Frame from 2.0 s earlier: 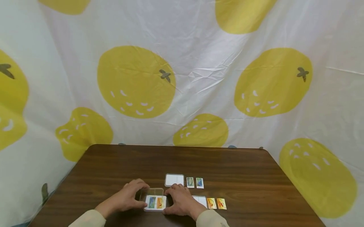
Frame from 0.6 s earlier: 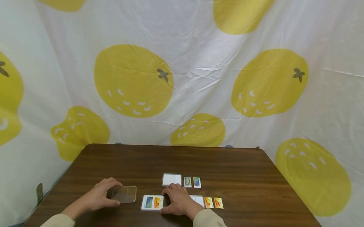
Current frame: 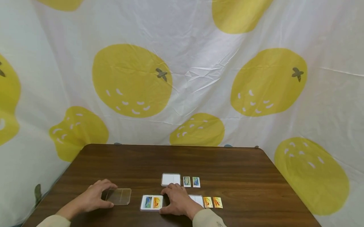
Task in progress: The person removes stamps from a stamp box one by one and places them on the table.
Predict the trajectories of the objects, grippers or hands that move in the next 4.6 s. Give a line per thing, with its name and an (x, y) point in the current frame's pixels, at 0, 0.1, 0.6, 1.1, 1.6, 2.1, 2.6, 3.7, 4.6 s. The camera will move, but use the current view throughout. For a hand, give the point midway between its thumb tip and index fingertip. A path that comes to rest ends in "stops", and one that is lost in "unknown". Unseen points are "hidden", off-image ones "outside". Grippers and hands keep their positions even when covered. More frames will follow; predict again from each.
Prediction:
clear plastic stamp box lid: (118, 196) (118, 197) (114, 198) (111, 198) stops
left hand: (122, 193) (122, 193) (117, 194) (114, 194) (120, 189) (128, 186) (137, 183) (150, 191) (151, 192)

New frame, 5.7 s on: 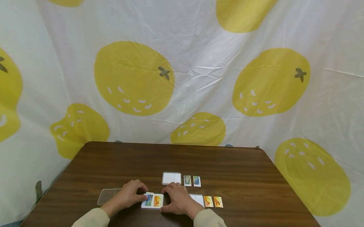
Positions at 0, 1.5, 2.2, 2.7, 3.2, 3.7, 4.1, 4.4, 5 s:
blue-green stamp: (149, 199) (148, 197) (144, 191) (134, 193) (131, 197) stops
left hand: (152, 191) (151, 187) (146, 185) (137, 185) (134, 187) (134, 187) (134, 187) stops

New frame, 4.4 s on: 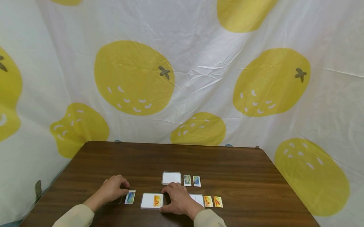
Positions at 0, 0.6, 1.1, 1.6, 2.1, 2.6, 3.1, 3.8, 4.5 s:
left hand: (134, 186) (137, 185) (143, 185) (154, 187) (159, 190) stops

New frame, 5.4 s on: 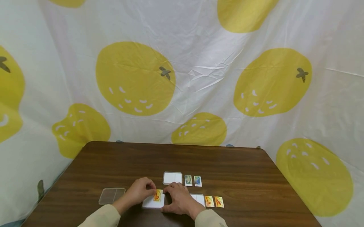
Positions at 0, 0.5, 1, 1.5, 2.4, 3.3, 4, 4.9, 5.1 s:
orange-yellow stamp: (158, 195) (156, 189) (149, 184) (141, 187) (141, 196) stops
left hand: (159, 187) (157, 183) (151, 179) (143, 181) (143, 187) (142, 187) (140, 183) (125, 184) (121, 186)

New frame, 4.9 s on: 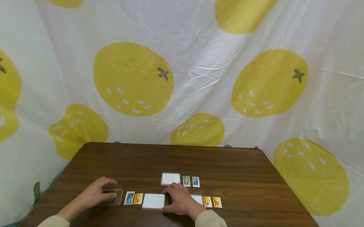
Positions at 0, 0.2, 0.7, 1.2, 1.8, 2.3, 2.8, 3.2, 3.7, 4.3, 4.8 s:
clear plastic stamp box lid: (111, 197) (111, 197) (111, 197) (109, 198) (109, 198) (108, 197) (110, 195) (118, 192) (129, 190) (142, 193) (145, 194)
left hand: (123, 185) (119, 187) (116, 190) (116, 192) (116, 193) (115, 193) (117, 190) (125, 188) (137, 186) (150, 189) (152, 189)
right hand: (165, 197) (165, 197) (165, 197) (165, 197) (165, 197) (165, 197) (165, 197) (164, 194) (160, 186) (158, 187) (160, 189)

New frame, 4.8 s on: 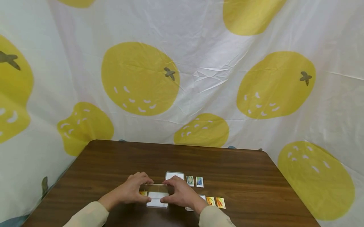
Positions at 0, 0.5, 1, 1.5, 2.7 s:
clear plastic stamp box lid: (154, 191) (157, 195) (158, 198) (158, 199) hidden
right hand: (164, 187) (167, 190) (167, 194) (166, 195) unknown

